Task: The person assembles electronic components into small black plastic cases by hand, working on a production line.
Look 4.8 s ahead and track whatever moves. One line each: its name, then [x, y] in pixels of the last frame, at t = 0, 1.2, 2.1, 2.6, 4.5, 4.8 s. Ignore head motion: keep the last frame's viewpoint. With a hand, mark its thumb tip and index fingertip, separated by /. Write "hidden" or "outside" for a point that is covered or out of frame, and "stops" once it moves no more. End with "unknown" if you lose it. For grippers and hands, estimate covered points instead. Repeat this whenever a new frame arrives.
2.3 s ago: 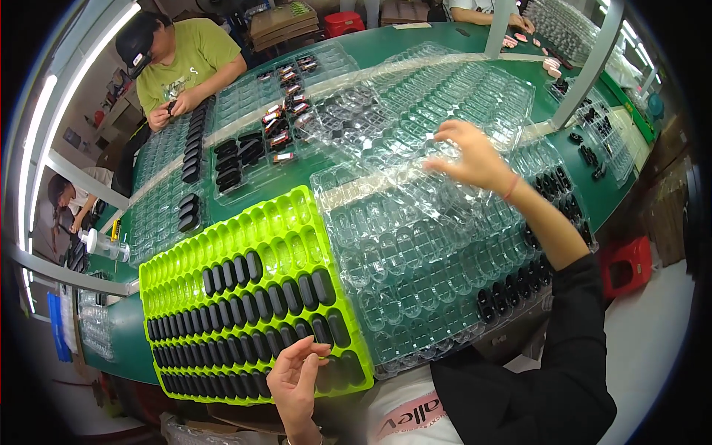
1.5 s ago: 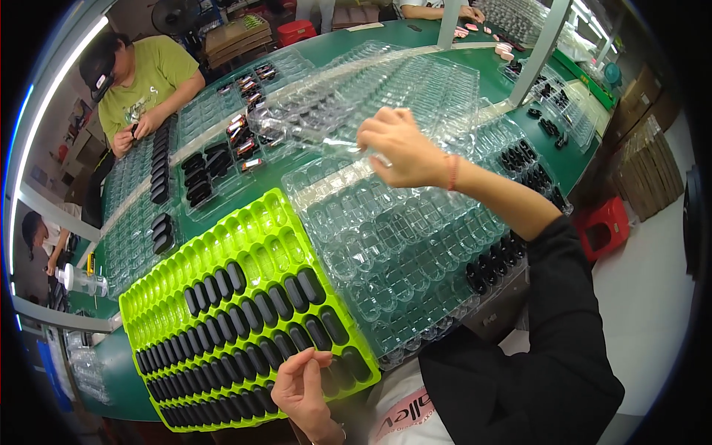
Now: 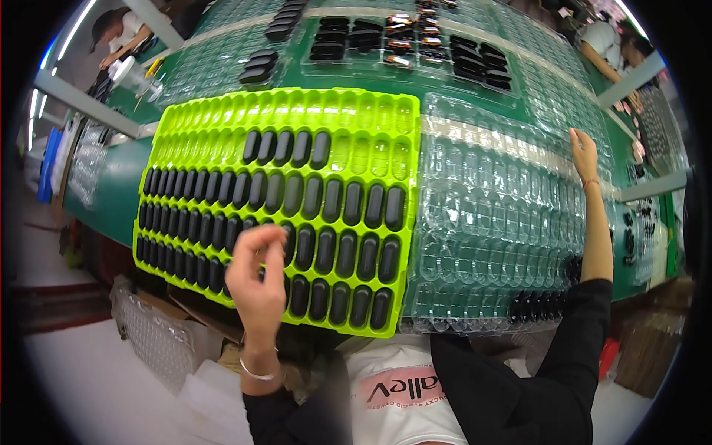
black earbud case shell: hidden [372, 286] [404, 287] [405, 286] [415, 299] [413, 298]
black earbud case lid: hidden [574, 255] [433, 273] stops
left hand: [273, 243]/[276, 236] [378, 299]/[356, 259] [405, 303]/[393, 265] [405, 304]/[396, 265] [409, 316]/[401, 279] [402, 311]/[397, 278]
right hand: [567, 131]/[568, 130] [571, 258]/[575, 253] [434, 294]/[430, 268] [436, 294]/[430, 270] [443, 294]/[437, 287] [443, 293]/[441, 286]

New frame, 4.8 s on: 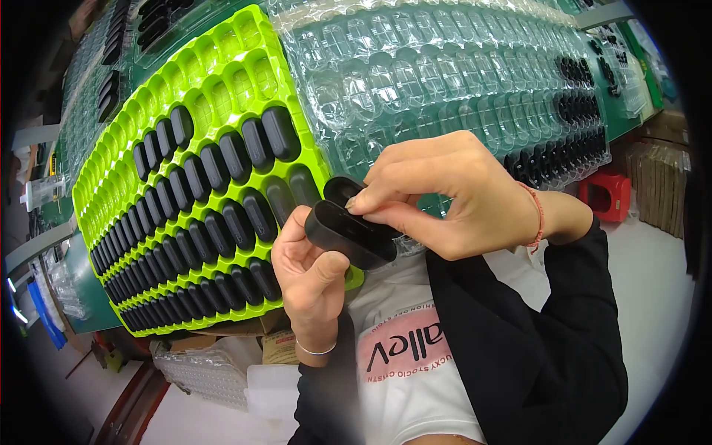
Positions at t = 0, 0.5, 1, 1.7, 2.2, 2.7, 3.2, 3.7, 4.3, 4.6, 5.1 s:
black earbud case shell: [349, 236] [354, 240] [309, 207] [254, 242] [266, 256] [294, 241] [310, 236] [325, 239] [311, 221] [314, 207] [319, 213]
black earbud case lid: [354, 197] [351, 202] [315, 174] [258, 211] [270, 225] [306, 209] [326, 206] [338, 208] [320, 190] [321, 177] [297, 178]
black electronic insert with battery: hidden hidden hidden outside outside [276, 38] [363, 82] [379, 89] [376, 88] [375, 97] [318, 175]
left hand: [336, 264]/[321, 217] [368, 261]/[328, 231] [351, 230]/[274, 193] [290, 252]/[211, 233] [308, 268]/[224, 241] [341, 252]/[250, 223] [353, 249]/[266, 214] [365, 252]/[282, 216] [353, 235]/[272, 202] [351, 222]/[267, 190] [351, 211]/[271, 201]
right hand: [382, 215]/[373, 208] [372, 223]/[364, 214] [349, 219]/[349, 209] outside outside [302, 26]/[303, 39] [381, 99]/[386, 77] [395, 80]/[387, 72] [386, 84]/[377, 73] [386, 91]/[375, 88] [352, 175]/[329, 160]

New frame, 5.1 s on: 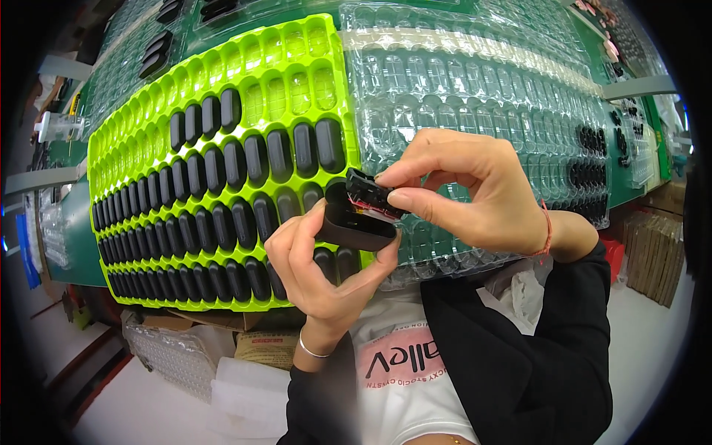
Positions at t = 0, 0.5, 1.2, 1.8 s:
black earbud case shell: [356, 228] [342, 244] [328, 251] [326, 252]
black earbud case lid: [343, 191] [330, 201] [322, 207] [315, 206]
black electronic insert with battery: [373, 196] [337, 223] [321, 235] [317, 237]
left hand: [380, 232]/[319, 207] [364, 244]/[297, 228] [363, 249]/[291, 241] [358, 243]/[285, 242]
right hand: [402, 203]/[386, 186] [371, 228]/[355, 214] [359, 243]/[334, 240] [352, 238]/[339, 231]

